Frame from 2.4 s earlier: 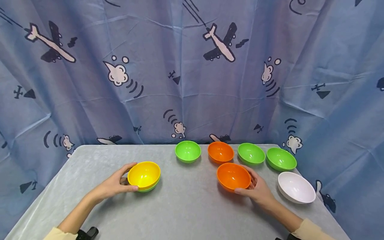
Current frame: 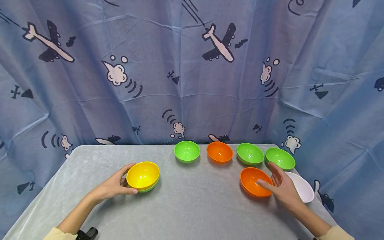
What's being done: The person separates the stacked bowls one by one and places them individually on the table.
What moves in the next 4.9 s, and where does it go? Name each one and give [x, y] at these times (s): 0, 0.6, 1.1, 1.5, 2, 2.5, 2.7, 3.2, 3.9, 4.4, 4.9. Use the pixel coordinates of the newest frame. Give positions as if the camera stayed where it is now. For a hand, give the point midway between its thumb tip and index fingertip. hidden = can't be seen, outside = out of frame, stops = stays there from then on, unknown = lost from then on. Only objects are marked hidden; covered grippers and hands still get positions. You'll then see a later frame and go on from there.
right hand: [270, 169] [260, 160] [241, 160] [226, 160] [206, 160] [190, 160] [185, 159] [175, 160] [165, 167] [160, 169] [156, 171]

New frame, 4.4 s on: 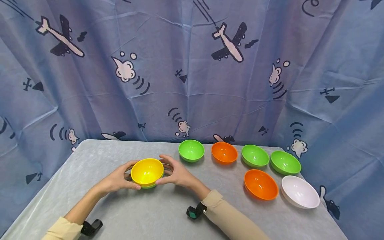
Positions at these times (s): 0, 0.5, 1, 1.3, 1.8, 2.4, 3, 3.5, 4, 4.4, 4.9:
yellow bowl: [147, 172] [147, 172] [147, 171] [147, 172] [146, 170] [151, 161] [165, 159] [180, 161] [194, 166] [204, 171] [213, 175]
green bowl: [148, 186] [148, 186] [147, 186] [147, 186] [148, 186] [146, 179] [147, 174] stops
right hand: [165, 167] [160, 169] [157, 170] [157, 169] [157, 168] [162, 160] [177, 158] [191, 160] [205, 165] [214, 169] [223, 173]

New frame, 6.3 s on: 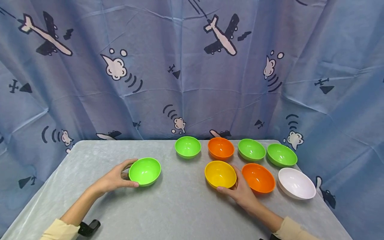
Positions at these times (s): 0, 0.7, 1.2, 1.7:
green bowl: [145, 172] [144, 172] [146, 172] [165, 171]
left hand: [145, 171] [146, 171] [147, 170] [164, 170]

